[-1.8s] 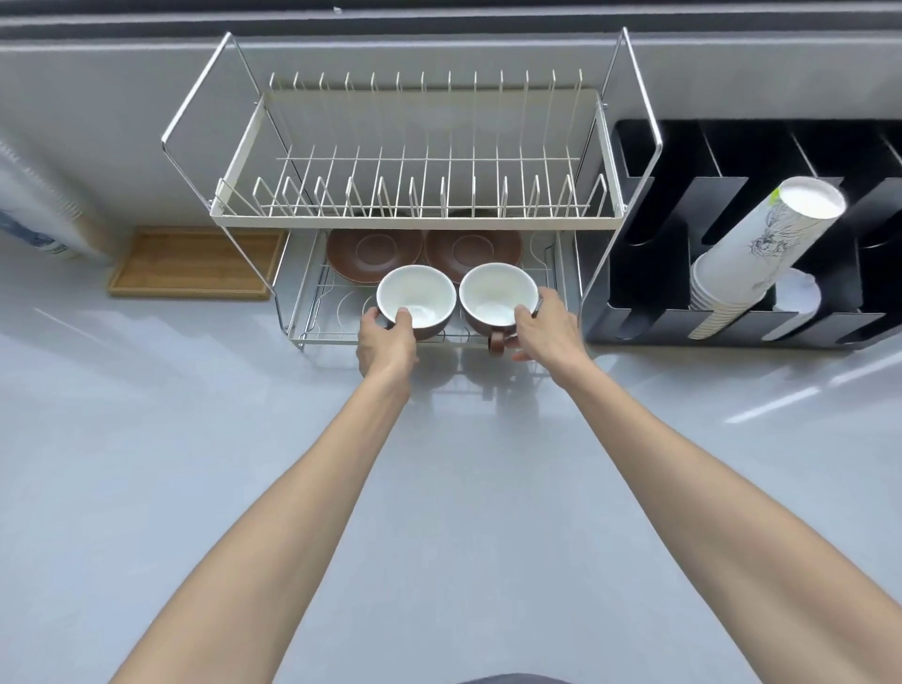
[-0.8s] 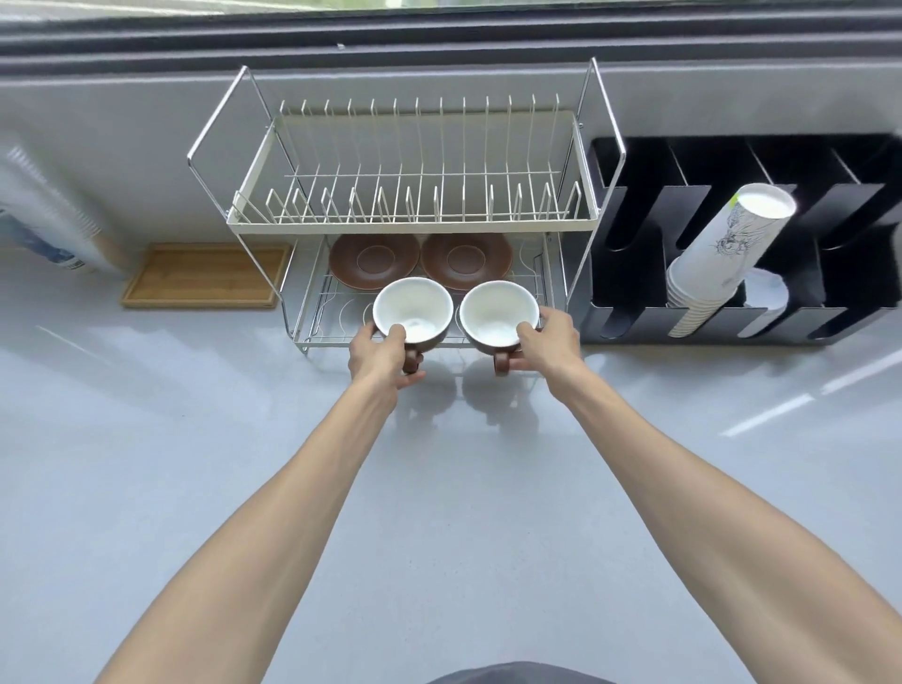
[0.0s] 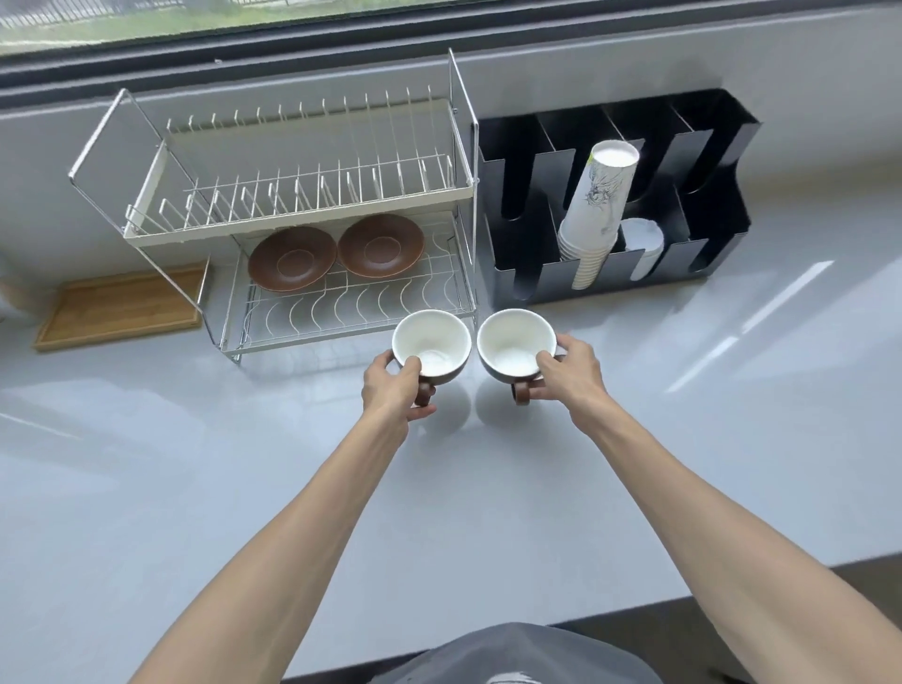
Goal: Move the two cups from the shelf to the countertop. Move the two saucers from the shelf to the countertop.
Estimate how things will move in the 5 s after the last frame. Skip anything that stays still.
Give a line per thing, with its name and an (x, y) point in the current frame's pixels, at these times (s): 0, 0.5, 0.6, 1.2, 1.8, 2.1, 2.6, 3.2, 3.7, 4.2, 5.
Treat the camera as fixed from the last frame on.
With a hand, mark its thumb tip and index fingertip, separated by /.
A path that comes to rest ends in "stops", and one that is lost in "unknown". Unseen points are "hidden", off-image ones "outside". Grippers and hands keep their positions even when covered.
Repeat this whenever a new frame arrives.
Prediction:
brown cup with white interior: (431, 347) (535, 362) (551, 361) (582, 346) (575, 341) (578, 341) (576, 343) (582, 334) stops
brown cup with white interior: (516, 346) (620, 366) (634, 367) (663, 349) (657, 344) (655, 348) (655, 350) (661, 347) stops
left hand: (412, 371)/(401, 351) (515, 382)/(500, 361) (532, 381)/(519, 361) (568, 366)/(550, 346) (562, 362)/(545, 344) (563, 361)/(546, 343) (562, 363)/(544, 345) (551, 347)/(532, 340) (481, 347)/(474, 342) (365, 327)/(353, 301) (364, 269)/(345, 256)
right hand: (552, 365)/(538, 340) (661, 392)/(650, 366) (677, 393)/(665, 368) (702, 374)/(693, 349) (692, 368)/(683, 343) (691, 371)/(683, 348) (692, 372)/(691, 349) (694, 352)/(700, 349) (587, 319)/(591, 295) (439, 298)/(441, 267) (402, 244)/(411, 228)

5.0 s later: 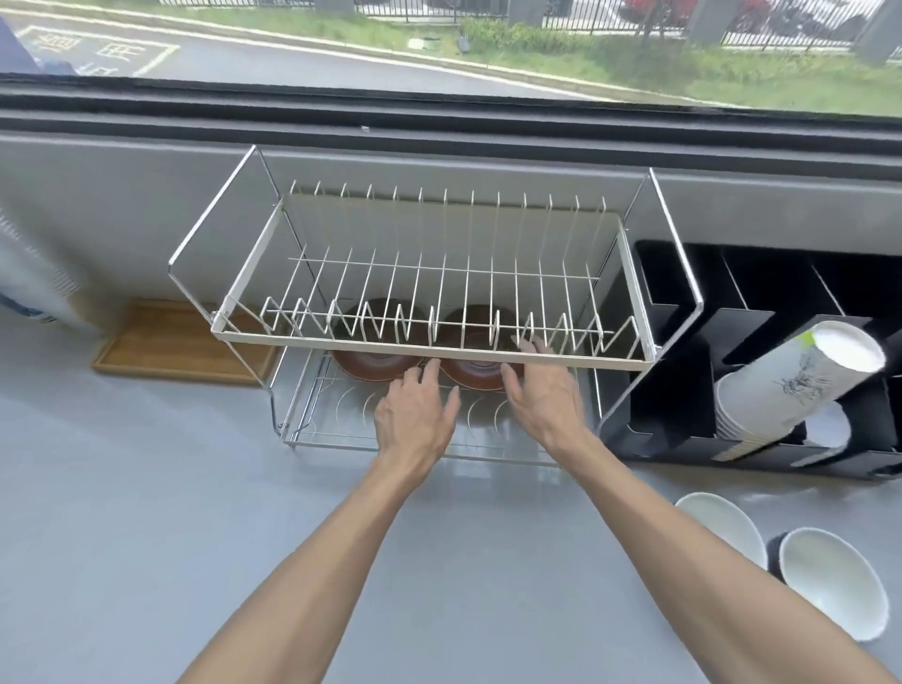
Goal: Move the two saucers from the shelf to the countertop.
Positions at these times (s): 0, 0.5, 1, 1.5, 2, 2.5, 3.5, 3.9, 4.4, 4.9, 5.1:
brown saucer: (478, 348) (478, 348) (485, 356) (480, 383) (478, 424) (521, 514) (653, 678) (646, 679) (650, 677) outside outside
left hand: (455, 386)/(434, 360) (457, 365)/(432, 335) (457, 380)/(433, 336) (445, 407)/(422, 346) (419, 460)/(420, 385) (457, 556)/(468, 505) outside/(617, 663) outside/(616, 669) outside/(623, 672) (555, 660)/(550, 620) (495, 616)/(490, 570)
right hand: (506, 365)/(517, 341) (503, 345)/(524, 326) (510, 352)/(524, 352) (525, 381)/(542, 362) (543, 432)/(534, 448) (607, 551)/(600, 577) outside outside outside (729, 678)/(720, 655) (623, 620)/(621, 598)

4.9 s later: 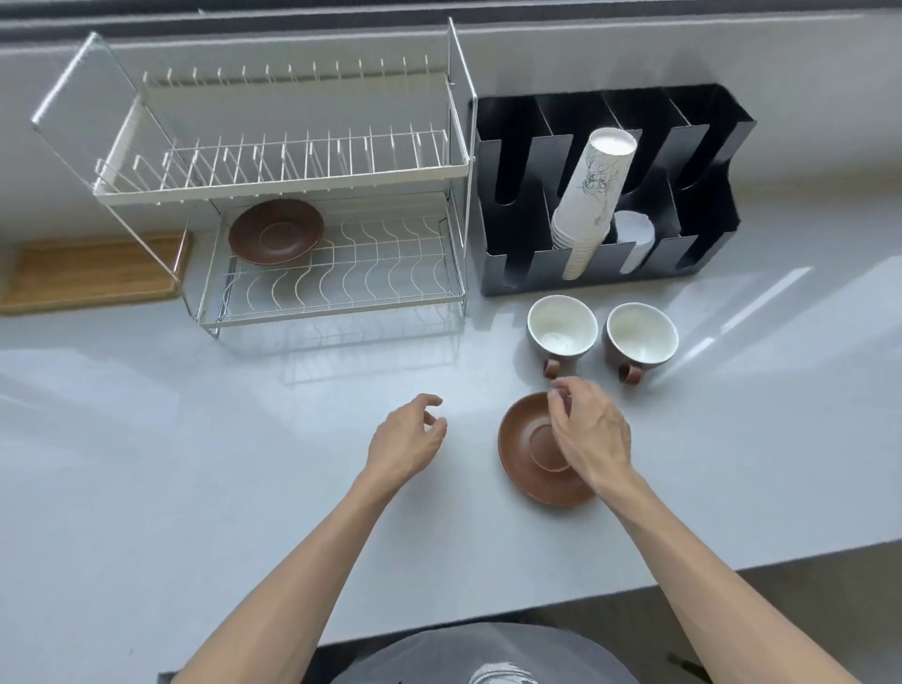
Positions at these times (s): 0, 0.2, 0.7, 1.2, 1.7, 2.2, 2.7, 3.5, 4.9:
brown saucer: (276, 231) (276, 231) (276, 231) (276, 231) (276, 231) (269, 236) (287, 263) (341, 319) (641, 438)
left hand: (440, 418)/(439, 403) (388, 399)/(385, 376) (247, 321)/(227, 293) (229, 252)/(209, 235) (237, 236)/(216, 224) (231, 245)/(224, 239) (242, 277)/(240, 266) (278, 319)/(283, 303) (610, 417)/(611, 404)
right hand: (558, 392)/(557, 386) (483, 376)/(485, 368) (339, 299)/(344, 274) (302, 241)/(318, 234) (291, 220)/(317, 221) (288, 221)/(309, 217) (314, 240)/(328, 248) (383, 297)/(379, 294) (716, 439)/(707, 428)

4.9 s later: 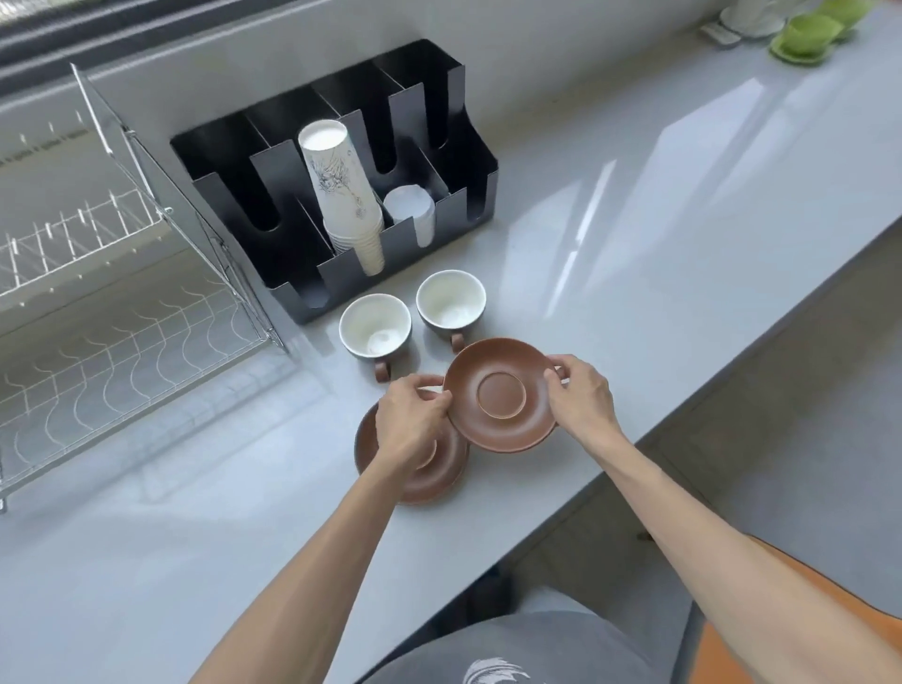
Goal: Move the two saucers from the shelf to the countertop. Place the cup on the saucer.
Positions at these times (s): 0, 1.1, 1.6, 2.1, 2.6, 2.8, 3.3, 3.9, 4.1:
brown cup with white interior: (451, 303) (451, 303) (451, 303) (451, 303) (455, 303) (455, 304) (465, 309) (513, 360) (521, 376)
brown saucer: (500, 395) (522, 404) stops
left hand: (450, 397)/(451, 382) (468, 395)/(477, 384) (459, 370)/(463, 363) (426, 299)/(412, 292) (425, 302)/(435, 311) (422, 306)/(434, 314) (425, 315)/(435, 298) (476, 368)/(488, 351) (487, 383)/(496, 367)
right hand: (553, 371)/(547, 362) (570, 377)/(565, 371) (570, 355)/(575, 353) (494, 277)/(499, 271) (490, 294)/(479, 285) (495, 298)/(481, 288) (510, 304)/(492, 291) (562, 358)/(541, 338) (572, 376)/(548, 357)

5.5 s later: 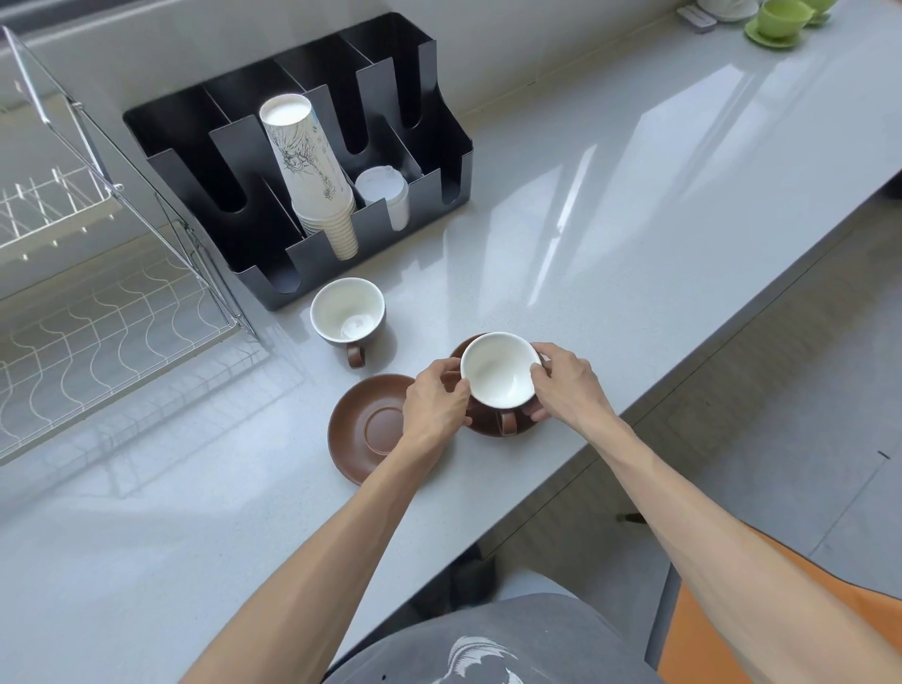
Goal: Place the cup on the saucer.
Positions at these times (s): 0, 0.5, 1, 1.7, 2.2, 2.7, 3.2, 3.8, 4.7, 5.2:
brown cup with white interior: (348, 313) (348, 313) (348, 313) (351, 313) (349, 315) (370, 380) (382, 420) (380, 421) (377, 420) (344, 412)
brown saucer: (383, 430) (383, 430) (383, 430) (383, 430) (383, 430) (383, 430) (383, 430) (383, 430) (386, 445) (353, 439)
left hand: (462, 383)/(460, 363) (397, 359)/(405, 344) (305, 337)/(305, 329) (311, 324)/(317, 310) (306, 326)/(313, 309) (330, 397)/(333, 376) (344, 440)/(346, 418) (342, 439)/(341, 417) (343, 415)/(333, 401) (308, 408)/(297, 394)
right hand: (545, 365)/(526, 344) (509, 308)/(512, 294) (394, 297)/(401, 287) (380, 300)/(380, 302) (381, 303)/(379, 307) (410, 365)/(402, 361) (419, 402)/(415, 400) (414, 403)/(413, 394) (413, 407)/(409, 402) (382, 397)/(380, 406)

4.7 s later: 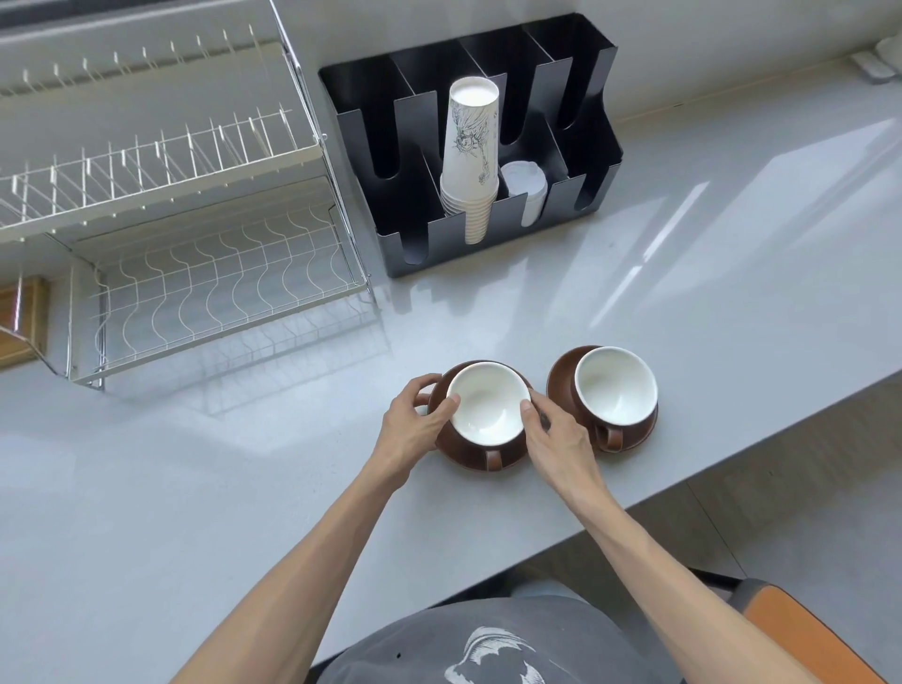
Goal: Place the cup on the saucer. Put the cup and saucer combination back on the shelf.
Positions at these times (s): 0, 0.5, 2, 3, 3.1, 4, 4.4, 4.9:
brown cup with white interior: (488, 405) (460, 389) (122, 277) (106, 263) (106, 265) (78, 268) stops
brown saucer: (483, 430) (460, 417) (171, 318) (142, 297) (140, 298) (104, 293) stops
left hand: (457, 392)/(447, 377) (429, 377)/(418, 361) (86, 275)/(95, 282) (79, 268)/(96, 287) (79, 267)/(92, 284) (54, 288)/(55, 282) (162, 323)/(142, 297) (378, 340)/(366, 311)
right hand: (528, 401)/(518, 395) (502, 384)/(492, 392) (163, 253)/(163, 263) (144, 245)/(163, 270) (148, 246)/(170, 265) (138, 244)/(147, 237) (216, 299)/(216, 266) (435, 316)/(449, 286)

